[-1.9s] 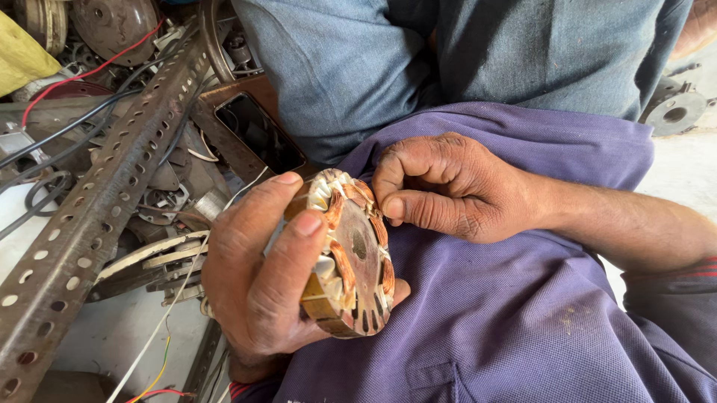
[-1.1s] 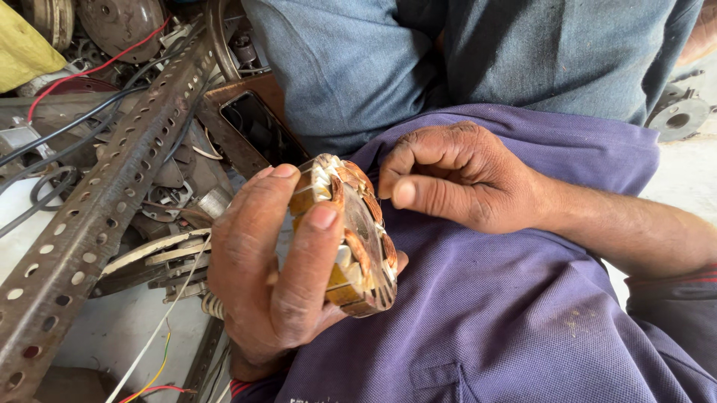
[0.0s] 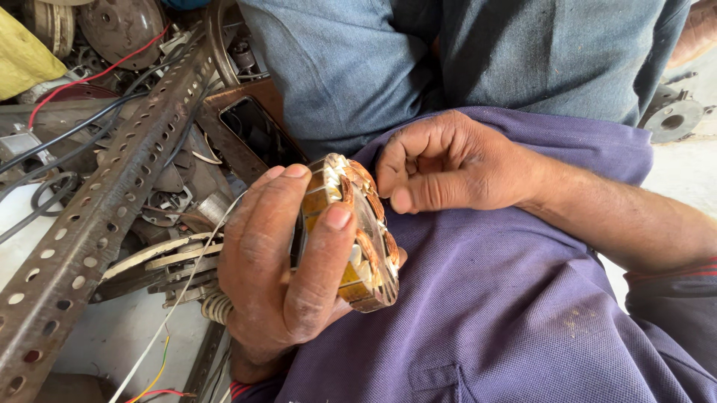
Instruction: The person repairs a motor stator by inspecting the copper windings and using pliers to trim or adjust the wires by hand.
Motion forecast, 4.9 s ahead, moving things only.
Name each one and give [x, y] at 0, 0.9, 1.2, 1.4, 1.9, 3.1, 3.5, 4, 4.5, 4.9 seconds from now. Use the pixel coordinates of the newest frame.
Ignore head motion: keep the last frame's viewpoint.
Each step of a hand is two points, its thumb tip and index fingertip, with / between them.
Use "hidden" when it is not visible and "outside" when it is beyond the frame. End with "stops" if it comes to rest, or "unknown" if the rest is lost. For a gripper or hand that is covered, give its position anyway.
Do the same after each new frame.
round motor stator with copper windings: [350, 233] [353, 232] [349, 235] [331, 239] [281, 241] [282, 95] [289, 99] [292, 98] [293, 102] [299, 91]
left hand: [400, 250]/[340, 208] [406, 253]/[340, 202] [405, 257]/[325, 207] [393, 279]/[279, 211] [366, 286]/[191, 205] [205, 73]/[328, 49] [208, 79]/[339, 52] [214, 81]/[322, 59] [214, 82]/[340, 60] [215, 65]/[355, 51]
right hand: [400, 205]/[385, 199] [396, 198]/[387, 193] [397, 213]/[395, 206] [402, 202]/[395, 186] [399, 254]/[386, 212] [391, 112]/[375, 83] [389, 105]/[372, 74] [382, 97]/[368, 67] [380, 102]/[365, 76] [381, 98]/[369, 72]

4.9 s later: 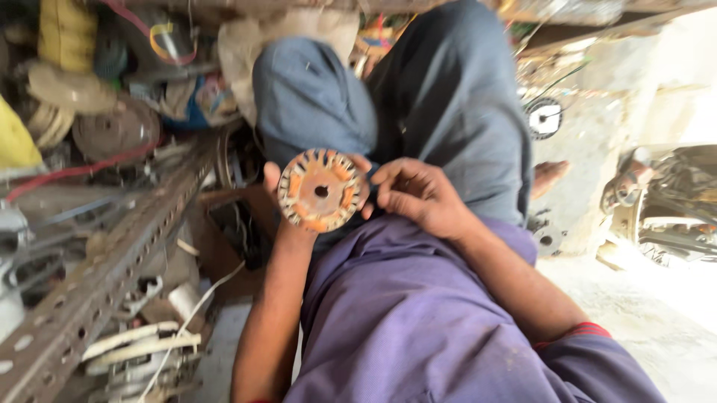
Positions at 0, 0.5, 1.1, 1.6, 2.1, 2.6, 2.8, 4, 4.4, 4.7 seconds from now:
round motor stator with copper windings: [320, 190] [328, 191] [320, 203] [330, 200] [354, 190] [419, 235] [369, 221] [288, 233] [275, 229] [296, 233]
small cutting pliers with light blue handles: hidden hidden hidden hidden hidden hidden hidden hidden [425, 208] [414, 274]
left hand: [261, 167]/[362, 168] [271, 165]/[365, 164] [266, 174]/[357, 173] [271, 185]/[358, 176] [329, 171]/[348, 145] [328, 166]/[370, 117] [274, 194]/[353, 136] [190, 276]/[255, 166] [195, 268]/[236, 164] [243, 281]/[260, 163]
right hand: [383, 200]/[374, 182] [387, 198]/[379, 185] [380, 204]/[371, 193] [385, 211]/[377, 202] [370, 250]/[367, 174] [464, 292]/[406, 182] [405, 297]/[413, 188] [563, 84]/[588, 53] [426, 217]/[417, 204] [368, 277]/[371, 243]

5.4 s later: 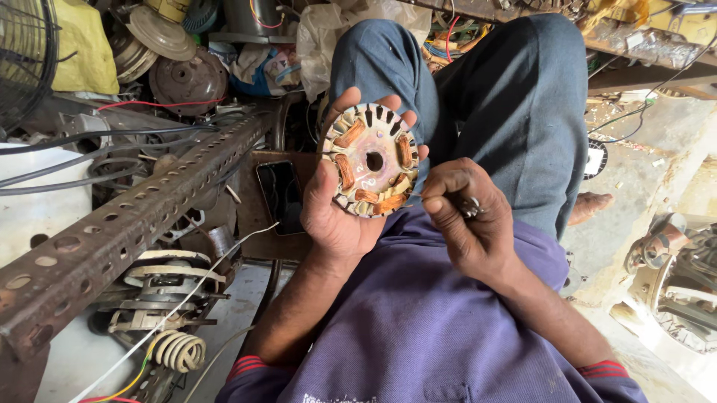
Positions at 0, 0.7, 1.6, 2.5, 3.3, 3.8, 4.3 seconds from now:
round motor stator with copper windings: [371, 160] [369, 161] [386, 168] [371, 139] [363, 130] [365, 133] [402, 138]
small cutting pliers with light blue handles: [470, 208] [461, 203] [512, 148] [458, 196] [419, 224] [435, 215] [487, 214]
left hand: [319, 166]/[357, 99] [287, 162]/[360, 102] [316, 156]/[387, 114] [310, 140]/[371, 83] [318, 166]/[352, 50] [336, 184]/[351, 54] [381, 199]/[382, 53]
right hand: [427, 198]/[431, 197] [441, 224]/[435, 217] [475, 162]/[474, 152] [448, 215]/[453, 198] [422, 268]/[380, 214] [435, 244]/[392, 229] [464, 226]/[416, 236]

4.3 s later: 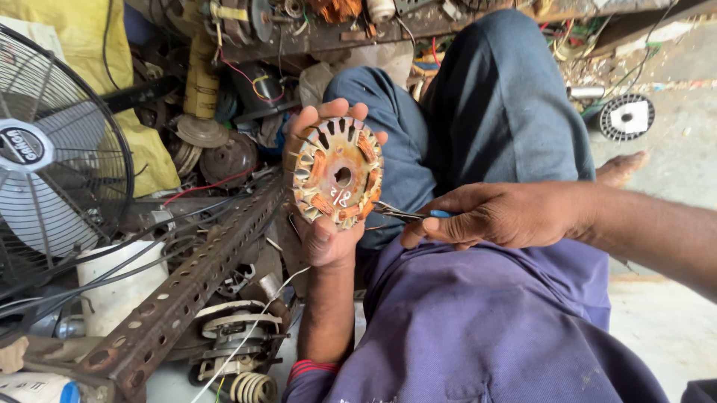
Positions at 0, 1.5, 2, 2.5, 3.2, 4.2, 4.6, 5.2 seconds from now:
round motor stator with copper windings: [337, 174] [503, 84] [516, 76] [520, 70] [519, 79] [513, 76] [547, 53] [550, 52]
small cutting pliers with light blue handles: [412, 215] [539, 156] [546, 156] [551, 150] [547, 150] [579, 147] [621, 153] [572, 179]
left hand: [325, 225]/[310, 114] [448, 60]/[510, 24] [468, 58]/[523, 29] [481, 65]/[525, 28] [484, 68]/[534, 33] [475, 65]/[520, 34] [498, 36]/[561, 4] [504, 25]/[572, 6]
right hand: [432, 226]/[407, 243] [521, 173]/[522, 169] [532, 162]/[540, 154] [548, 155]/[539, 173] [546, 157]/[536, 164] [556, 151]/[557, 155] [618, 146]/[612, 129] [555, 188]/[551, 171]

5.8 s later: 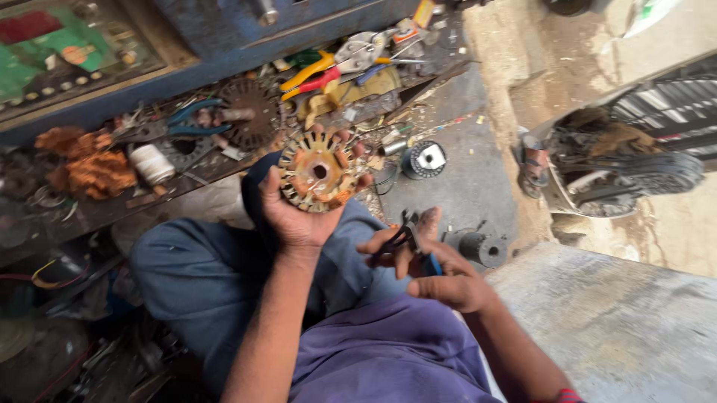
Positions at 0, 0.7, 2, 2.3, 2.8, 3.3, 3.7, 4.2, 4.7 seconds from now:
round motor stator with copper windings: [319, 171] [319, 180] [316, 182] [311, 177] [311, 179] [309, 182] [316, 180] stops
small cutting pliers with light blue handles: [412, 243] [377, 235] [368, 233] [362, 227] [360, 222] [378, 229] [376, 231] [376, 224] [368, 225]
left hand: [265, 168]/[318, 126] [262, 179]/[324, 138] [266, 186]/[320, 135] [261, 182]/[311, 130] [254, 182]/[307, 136] [254, 185]/[309, 136] [264, 185]/[315, 135] [281, 184]/[327, 135] [272, 185]/[323, 134]
right hand: [409, 293]/[400, 279] [380, 258]/[362, 252] [355, 245]/[359, 230] [352, 237]/[356, 223] [341, 230]/[347, 229] [377, 243]/[373, 231] [376, 244]/[377, 242] [382, 232]/[386, 243] [375, 235]/[376, 228]

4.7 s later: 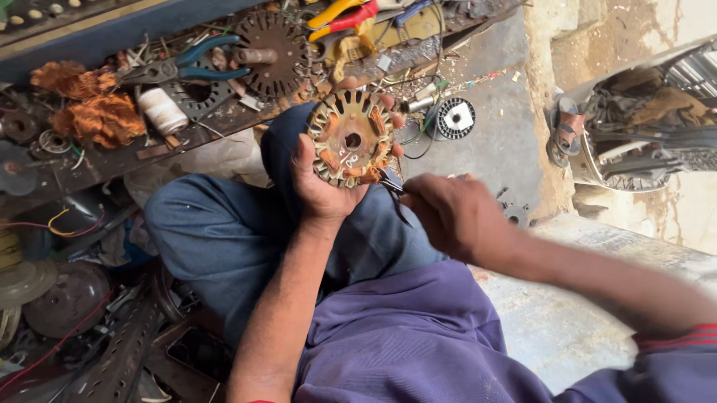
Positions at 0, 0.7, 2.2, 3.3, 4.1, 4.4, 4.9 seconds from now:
round motor stator with copper windings: [351, 139] [348, 146] [351, 142] [367, 155] [344, 143] [354, 143] [364, 139]
small cutting pliers with light blue handles: [399, 189] [401, 190] [408, 212] [407, 209] [435, 190] [382, 196] hidden
left hand: [298, 140]/[355, 82] [300, 149]/[357, 96] [292, 138]/[356, 93] [333, 170]/[384, 103] [282, 137]/[350, 94] [296, 136]/[359, 88] [329, 137]/[375, 95]
right hand: [406, 200]/[408, 192] [406, 202]/[407, 198] [423, 251]/[389, 226] [398, 227]/[397, 223] [414, 201]/[406, 195] [386, 191]/[373, 163] [383, 230]/[381, 212]

